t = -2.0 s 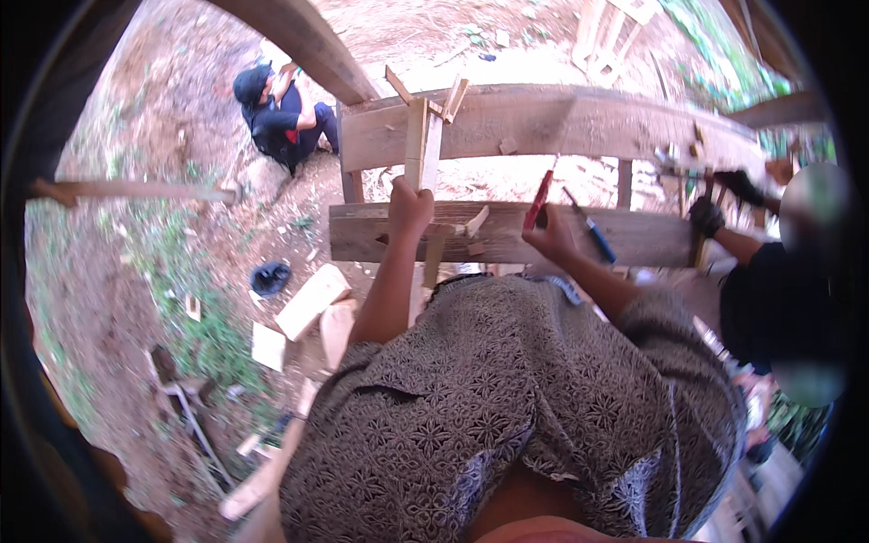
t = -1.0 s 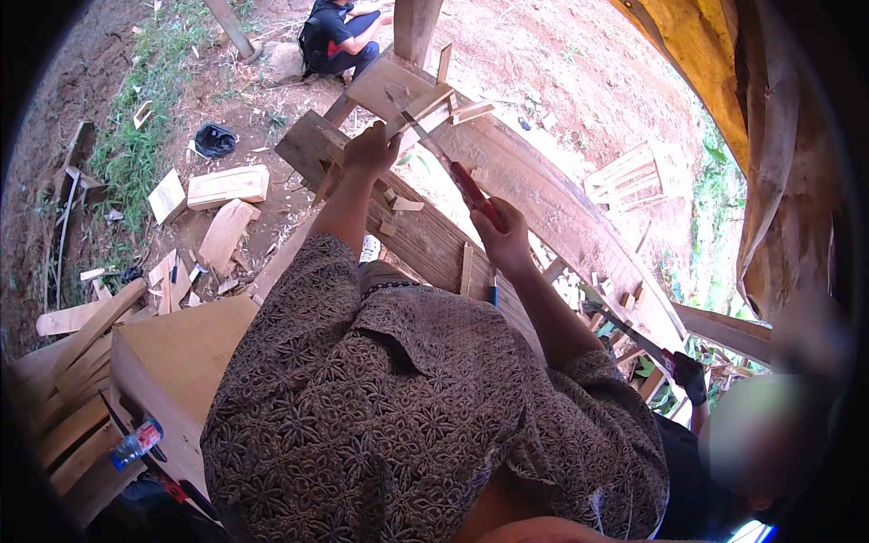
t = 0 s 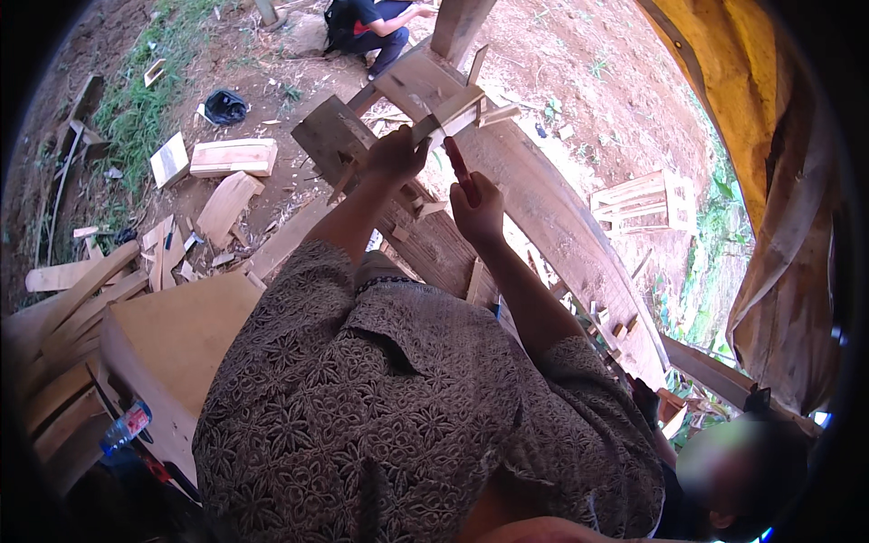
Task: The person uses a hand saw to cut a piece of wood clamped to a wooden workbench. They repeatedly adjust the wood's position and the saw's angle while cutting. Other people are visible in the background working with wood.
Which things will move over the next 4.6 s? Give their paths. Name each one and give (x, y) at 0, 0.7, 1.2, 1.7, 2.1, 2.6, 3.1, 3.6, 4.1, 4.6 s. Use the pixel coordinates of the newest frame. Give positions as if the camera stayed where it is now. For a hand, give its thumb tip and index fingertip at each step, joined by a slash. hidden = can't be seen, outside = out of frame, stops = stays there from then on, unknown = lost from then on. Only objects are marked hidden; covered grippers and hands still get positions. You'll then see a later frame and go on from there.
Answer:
hand saw with red handle: (449, 144) (472, 189) (496, 213) (486, 181) (488, 227) (501, 221) (514, 236) (504, 240) (490, 222) (492, 241)
light wooden frame piece with protruding slats: (432, 125) (446, 162) (449, 159) (452, 160) (453, 165) (451, 171) stops
left hand: (428, 142)/(406, 143) (442, 180)/(422, 174) (444, 179)/(423, 173) (447, 178)/(429, 173) (446, 186)/(426, 180) (447, 186)/(426, 180) (447, 189)/(424, 184) (445, 193)/(424, 186) (450, 200)/(432, 193) (447, 190)/(426, 182)
right hand: (458, 190)/(469, 197) (488, 232)/(490, 237) (524, 262)/(527, 272) (512, 207)/(518, 222) (498, 263)/(502, 269) (530, 275)/(527, 272) (537, 281)/(543, 297) (526, 287)/(532, 301) (510, 262)/(514, 275) (498, 284)/(503, 290)

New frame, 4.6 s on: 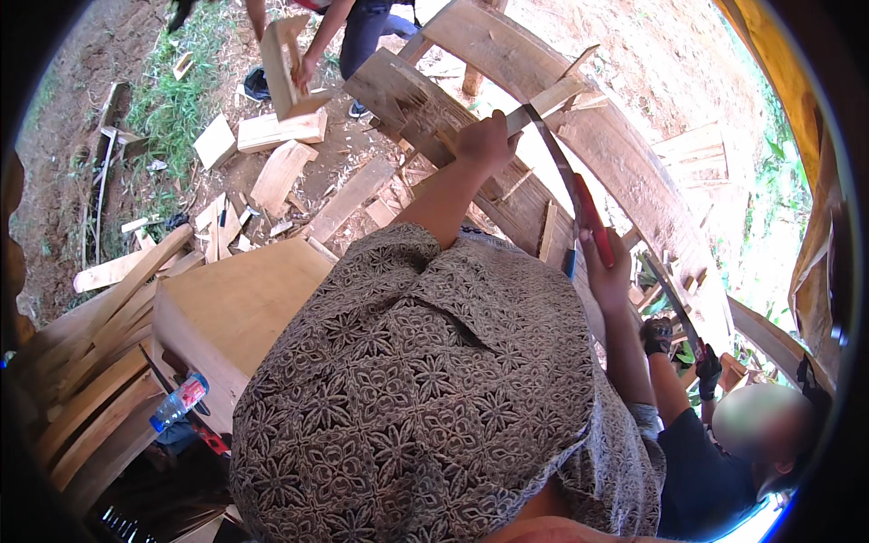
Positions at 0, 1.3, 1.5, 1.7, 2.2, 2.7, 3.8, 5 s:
hand saw with red handle: (572, 182) (547, 175) (537, 161) (557, 173) (581, 177) (563, 195) (562, 203) (578, 213)
light wooden frame piece with protruding slats: (524, 115) (519, 119) (502, 112) (508, 110) (521, 133) (524, 137) (520, 123) (515, 114)
left hand: (517, 132)/(494, 126) (507, 139)/(487, 126) (500, 129)/(477, 121) (502, 127)/(478, 119) (517, 148)/(493, 141) (519, 155)/(497, 146) (515, 140)/(492, 131) (515, 131)/(490, 124)
right hand: (581, 227)/(585, 235) (546, 220)/(554, 215) (549, 216)/(553, 212) (568, 231)/(572, 235) (601, 223)/(607, 238) (570, 242)/(575, 248) (567, 247)/(569, 258) (581, 259)/(579, 260)

